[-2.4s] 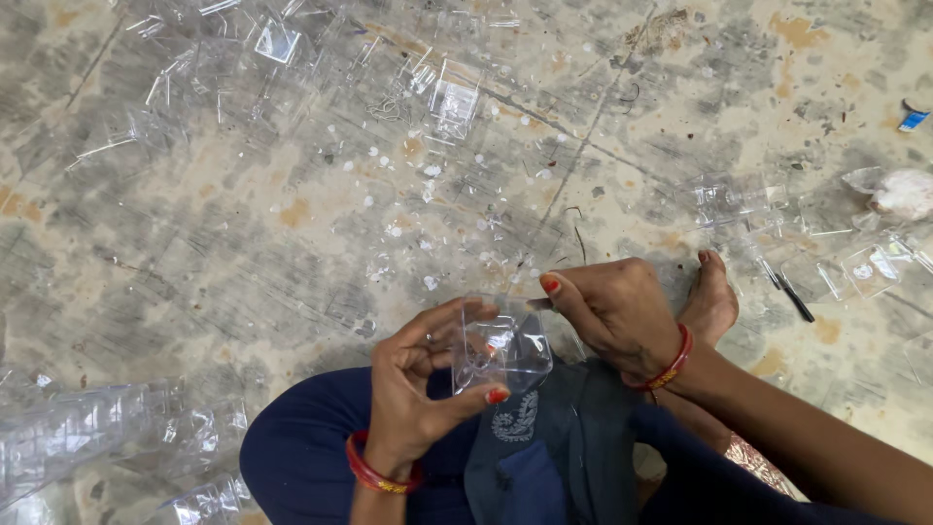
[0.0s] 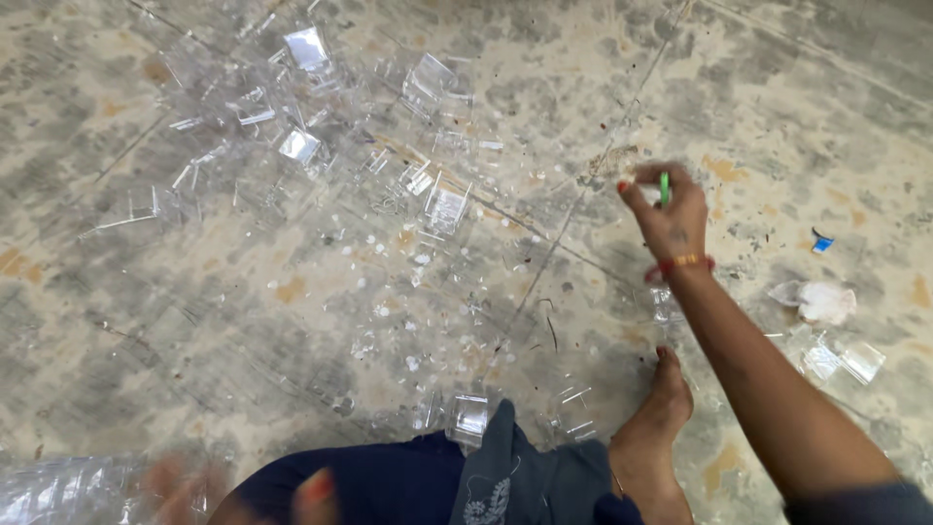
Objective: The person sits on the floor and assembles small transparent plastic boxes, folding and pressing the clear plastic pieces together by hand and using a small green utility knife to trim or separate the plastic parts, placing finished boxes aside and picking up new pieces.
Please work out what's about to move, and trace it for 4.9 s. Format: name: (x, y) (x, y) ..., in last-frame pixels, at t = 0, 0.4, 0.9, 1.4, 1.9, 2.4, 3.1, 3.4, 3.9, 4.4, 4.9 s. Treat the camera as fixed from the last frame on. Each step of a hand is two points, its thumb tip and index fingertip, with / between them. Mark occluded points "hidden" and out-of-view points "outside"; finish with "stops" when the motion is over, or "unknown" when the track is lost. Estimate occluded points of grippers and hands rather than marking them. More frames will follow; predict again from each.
green utility knife: (665, 190) (852, 287) (745, 328) (729, 314) (712, 299) (675, 187) (690, 276) (579, 274) (519, 309) (523, 331) (498, 324)
clear plastic box: hidden hidden hidden hidden hidden hidden hidden hidden (443, 356) (460, 355) (439, 381)
clear plastic box: (843, 359) (760, 328) (692, 303) (532, 246) (532, 246) (532, 246) hidden hidden hidden hidden hidden
clear plastic box: (671, 306) (671, 306) (656, 297) (580, 283) (580, 283) (580, 283) hidden hidden hidden hidden hidden
right hand: (613, 174)/(629, 167) (794, 257)/(812, 258) (690, 314)/(730, 293) (802, 323)/(871, 310) (691, 274)/(697, 269) (634, 164)/(663, 138) (636, 275)/(653, 270) (538, 297)/(543, 275) (482, 328)/(467, 284) (486, 354)/(473, 302) (498, 324)/(474, 315)

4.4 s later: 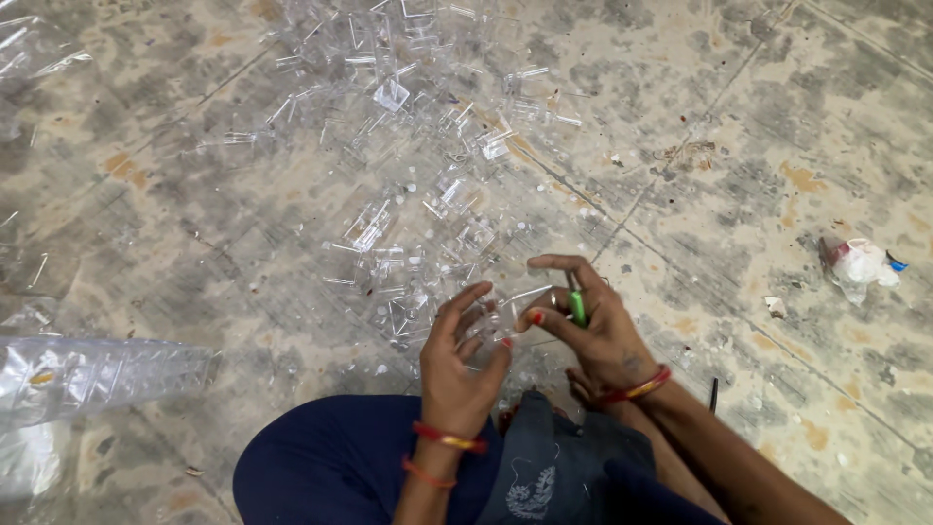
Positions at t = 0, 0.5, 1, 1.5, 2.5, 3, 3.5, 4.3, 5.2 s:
green utility knife: (577, 303) (554, 293) (525, 344) (536, 350) (556, 361) (552, 347) (558, 356) (568, 337) (574, 346)
clear plastic box: (513, 316) (488, 338) (489, 329) (483, 325) (497, 335) (495, 329) (478, 330) (506, 335) (504, 342)
left hand: (491, 341)/(481, 284) (473, 320)/(482, 295) (461, 314)/(474, 296) (487, 344)/(475, 305) (506, 359)/(480, 323) (492, 348)/(470, 319) (494, 330)/(465, 312) (518, 353)/(496, 309) (518, 350)/(478, 294)
right hand: (538, 319)/(531, 269) (555, 293)/(531, 281) (539, 354)/(531, 331) (555, 335)/(543, 360) (519, 374)/(525, 375) (531, 363)/(513, 369) (504, 379)/(524, 344) (528, 361)/(534, 345) (535, 362)/(543, 364)

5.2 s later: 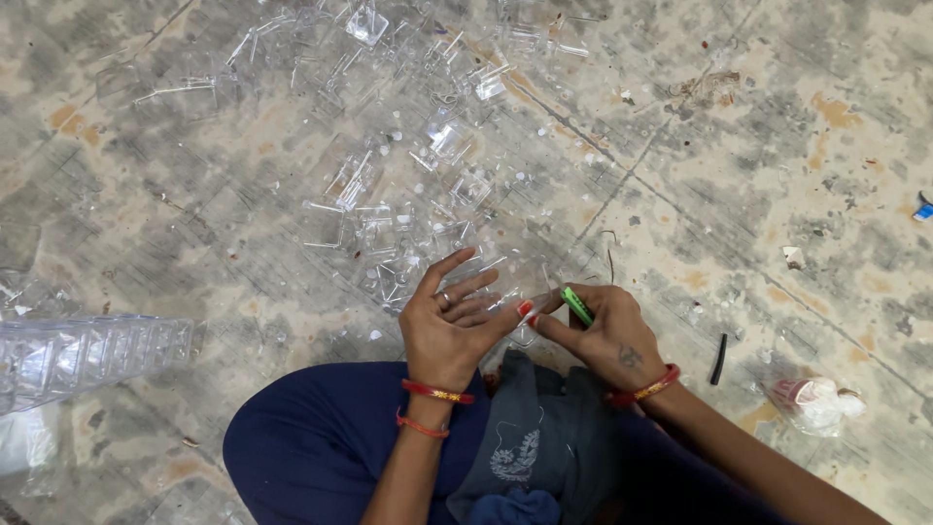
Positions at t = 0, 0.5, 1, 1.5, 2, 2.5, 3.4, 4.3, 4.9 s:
green utility knife: (577, 305) (595, 284) (592, 323) (600, 304) (548, 301) (516, 328) (534, 338) (541, 322) (577, 294)
clear plastic box: (503, 303) (531, 316) (509, 309) (518, 307) (485, 289) (485, 295) (475, 306) (471, 310) (466, 320)
left hand: (518, 312)/(475, 253) (527, 359)/(516, 269) (529, 347)/(509, 263) (491, 303)/(499, 236) (423, 267)/(479, 248) (426, 269)/(481, 262) (454, 291)/(455, 279) (466, 308)/(453, 292) (468, 297)/(435, 285)
right hand: (536, 322)/(545, 323) (568, 347)/(582, 290) (566, 340)/(605, 324) (556, 329)/(557, 296) (552, 304)/(533, 292) (525, 329)/(520, 323) (505, 348)/(534, 359) (508, 348)/(513, 306) (528, 314)/(526, 305)

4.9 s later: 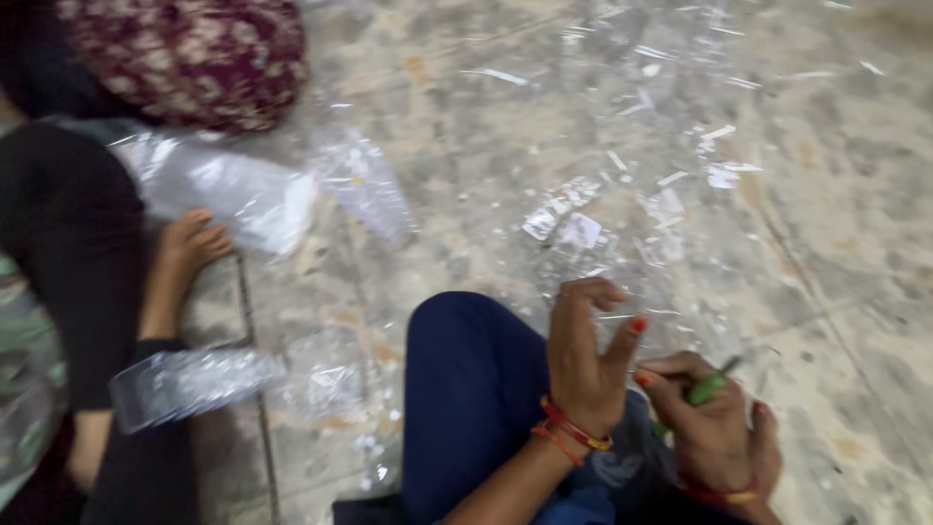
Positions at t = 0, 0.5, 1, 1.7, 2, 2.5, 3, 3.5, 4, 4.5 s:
green utility knife: (706, 388) (723, 377) (691, 364) (691, 363) (687, 364) (681, 364) (692, 386) (711, 350) (661, 359) (666, 358)
clear plastic box: (630, 332) (334, 299) (365, 297) stops
clear plastic box: hidden hidden hidden (642, 337) (662, 347) (653, 322) (661, 318) (633, 322) (633, 323) (621, 317)
left hand: (639, 317)/(607, 297) (366, 285)/(302, 261) (559, 307)/(562, 261) (622, 312)/(629, 304) (685, 397)/(690, 310) (675, 363)/(663, 277) (674, 341)/(667, 275) (634, 309)/(635, 277) (601, 294)/(632, 300) (597, 288)/(635, 302)
right hand: (648, 378)/(648, 370) (695, 369)/(681, 362) (686, 365)/(666, 354) (650, 367)/(680, 317) (695, 338)/(667, 337) (699, 350)/(687, 392) (701, 361)/(693, 415) (722, 357)/(688, 349) (668, 375)/(667, 355) (673, 371)/(669, 352)

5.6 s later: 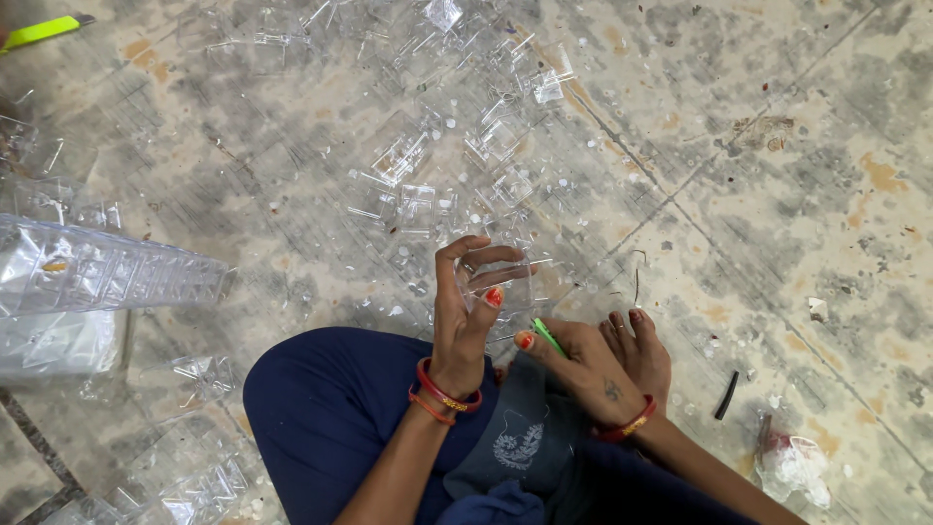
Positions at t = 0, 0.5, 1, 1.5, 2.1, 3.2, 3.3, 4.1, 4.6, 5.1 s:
green utility knife: (547, 335) (570, 324) (590, 313) (597, 292) (566, 289) (552, 336) (550, 346) (641, 304) (624, 299) (631, 289)
clear plastic box: (499, 284) (359, 337) (189, 372) (180, 380) stops
clear plastic box: hidden hidden hidden (365, 213) (508, 315) (500, 317) (500, 321) (594, 318) (577, 316) (582, 308)
left hand: (498, 294)/(483, 238) (412, 343)/(337, 289) (234, 357)/(126, 359) (386, 188)/(346, 191) (498, 356)/(495, 272) (521, 337)/(483, 261) (524, 343)/(482, 263) (372, 418)/(292, 356) (103, 358)/outside unknown
right hand: (526, 336)/(540, 361) (610, 293)/(613, 331) (573, 322)/(580, 335) (601, 294)/(573, 308) (533, 356)/(565, 303) (527, 355)/(540, 330) (528, 351)/(541, 343) (586, 328)/(604, 264) (581, 321)/(590, 261) (616, 284)/(593, 246)

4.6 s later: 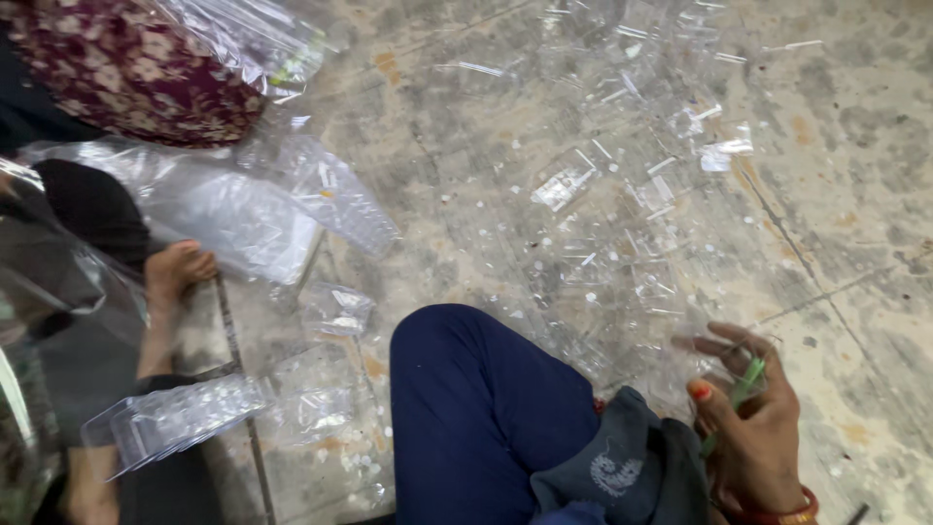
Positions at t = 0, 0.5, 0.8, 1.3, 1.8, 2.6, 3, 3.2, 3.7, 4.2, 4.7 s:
green utility knife: (746, 379) (749, 378) (729, 369) (668, 392) (668, 425) (695, 396) (696, 390) (696, 386) (697, 376) (685, 369) (720, 361)
clear plastic box: (692, 376) (688, 377) (657, 359) (602, 393) (603, 392) (583, 377) (513, 371) (98, 444) (73, 437) (65, 438) hidden
clear plastic box: hidden hidden hidden (585, 268) (585, 268) (585, 268) (585, 268) (585, 268) (585, 268) (585, 268) (593, 286)
right hand: (692, 385)/(715, 331) (733, 366)/(713, 322) (690, 383)/(705, 333) (610, 459)/(654, 379) (629, 452)/(641, 407) (679, 405)/(675, 405) (687, 407)/(676, 405) (734, 378)/(723, 421) (696, 378)/(687, 412) (696, 378)/(674, 354) (701, 377)/(686, 344)

